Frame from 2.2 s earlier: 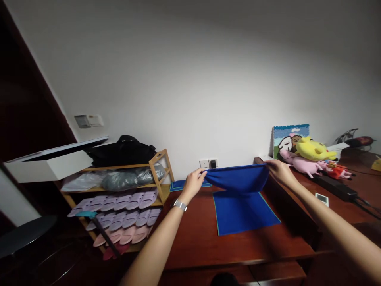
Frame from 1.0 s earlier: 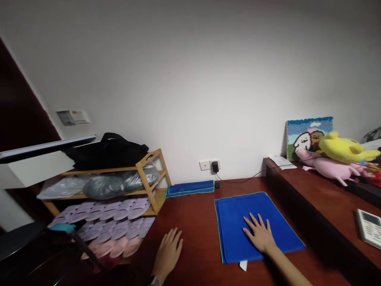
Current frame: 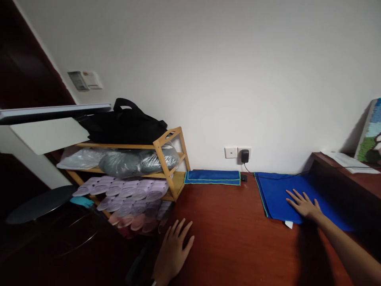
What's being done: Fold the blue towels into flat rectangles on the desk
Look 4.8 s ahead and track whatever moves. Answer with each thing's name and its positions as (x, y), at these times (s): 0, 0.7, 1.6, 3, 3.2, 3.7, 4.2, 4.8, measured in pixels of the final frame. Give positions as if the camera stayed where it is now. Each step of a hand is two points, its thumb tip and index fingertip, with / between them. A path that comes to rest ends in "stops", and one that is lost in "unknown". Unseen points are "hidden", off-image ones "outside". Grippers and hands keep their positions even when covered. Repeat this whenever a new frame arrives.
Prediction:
blue towel with green trim: (213, 177) (212, 181) outside hidden hidden hidden outside outside
right hand: (289, 198)/(288, 191) (226, 202)/(228, 192) outside unknown

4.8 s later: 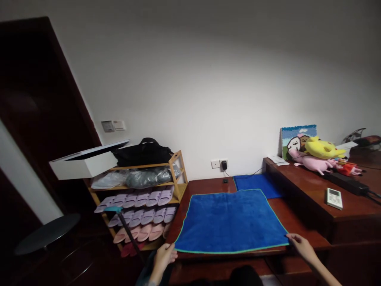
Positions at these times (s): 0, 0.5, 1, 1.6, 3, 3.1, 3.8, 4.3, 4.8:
left hand: (179, 242)/(172, 252) (174, 255)/(168, 264) unknown
right hand: (288, 236)/(286, 238) (291, 245)/(289, 245) (291, 243)/(290, 245) (269, 217)/(270, 210) (257, 198)/(258, 192) stops

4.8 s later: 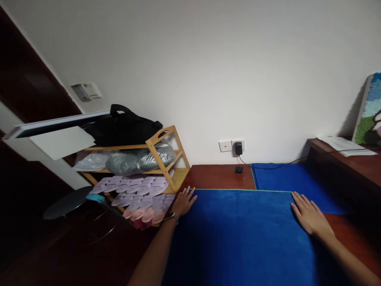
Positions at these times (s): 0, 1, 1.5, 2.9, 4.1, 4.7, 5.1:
blue towel with green trim: (243, 237) (241, 242) (243, 243) (246, 248) (244, 253) (239, 247) (240, 249)
left hand: (195, 197)/(194, 189) (196, 203)/(195, 193) (208, 217)/(206, 203) (245, 243)/(240, 220) (169, 274)/(170, 252) (213, 279)/(209, 253) outside/(282, 269)
right hand: (291, 206)/(292, 194) (292, 206)/(292, 194) (293, 206)/(293, 194) (314, 238)/(312, 220) (313, 236)/(311, 219) (312, 234)/(310, 218) (312, 234)/(310, 217)

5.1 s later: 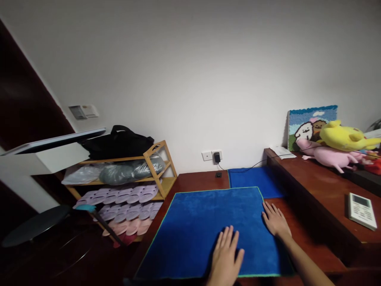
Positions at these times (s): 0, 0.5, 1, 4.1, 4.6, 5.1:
blue towel with green trim: (215, 229) (215, 229) (214, 220) (185, 236) (190, 235) (169, 239)
left hand: (240, 252)/(238, 231) (235, 222)/(234, 212) (216, 207)/(214, 198) unknown
right hand: (263, 213)/(264, 203) (263, 212)/(264, 202) (228, 200)/(228, 191) (176, 198)/(174, 199) (177, 201)/(175, 198) (173, 194)/(175, 190)

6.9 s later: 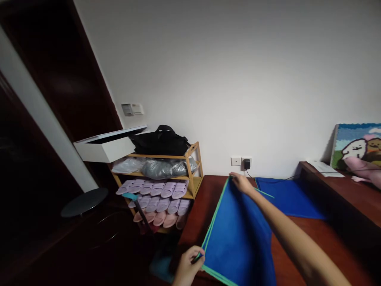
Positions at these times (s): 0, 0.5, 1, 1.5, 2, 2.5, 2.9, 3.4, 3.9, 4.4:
blue towel with green trim: (239, 234) (234, 242) (235, 239) (239, 237) (237, 234) (240, 233) (235, 232) (238, 236) (235, 234) (238, 236)
left hand: (208, 256)/(205, 258) (206, 272)/(201, 275) (196, 260)/(199, 263) (245, 212)/(242, 203) (229, 200)/(227, 194) (245, 205)/(245, 197) (227, 198)/(224, 192) (245, 212)/(243, 202) (222, 211)/(218, 202) (230, 209)/(227, 200)
right hand: (234, 180)/(229, 175) (255, 249)/(254, 233) (250, 209)/(250, 202) (249, 210)/(253, 202) (248, 207)/(251, 199) (248, 204)/(251, 197) (247, 204)/(250, 196) (248, 203)/(251, 196) (249, 203)/(252, 196) (251, 218)/(253, 209)

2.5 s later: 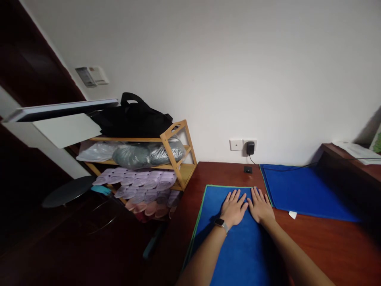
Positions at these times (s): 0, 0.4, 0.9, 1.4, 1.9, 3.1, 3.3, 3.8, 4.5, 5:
blue towel with green trim: (237, 237) (231, 235) (234, 242) (230, 238) (234, 243) (233, 246) (226, 241) (228, 243) (230, 248) (232, 243)
left hand: (245, 202)/(245, 191) (222, 192)/(219, 183) (244, 212)/(243, 198) (214, 209)/(211, 196) (224, 209)/(221, 195) (222, 229)/(219, 211) (256, 260)/(250, 233) (204, 258)/(198, 232) (215, 256)/(210, 229) (226, 265)/(219, 237)
right hand: (248, 200)/(252, 189) (248, 199)/(252, 189) (249, 199)/(253, 189) (250, 198)/(254, 189) (252, 220)/(255, 206) (256, 248)/(260, 228) (257, 249)/(260, 228) (258, 250)/(261, 231) (259, 281)/(262, 252) (259, 283)/(262, 253)

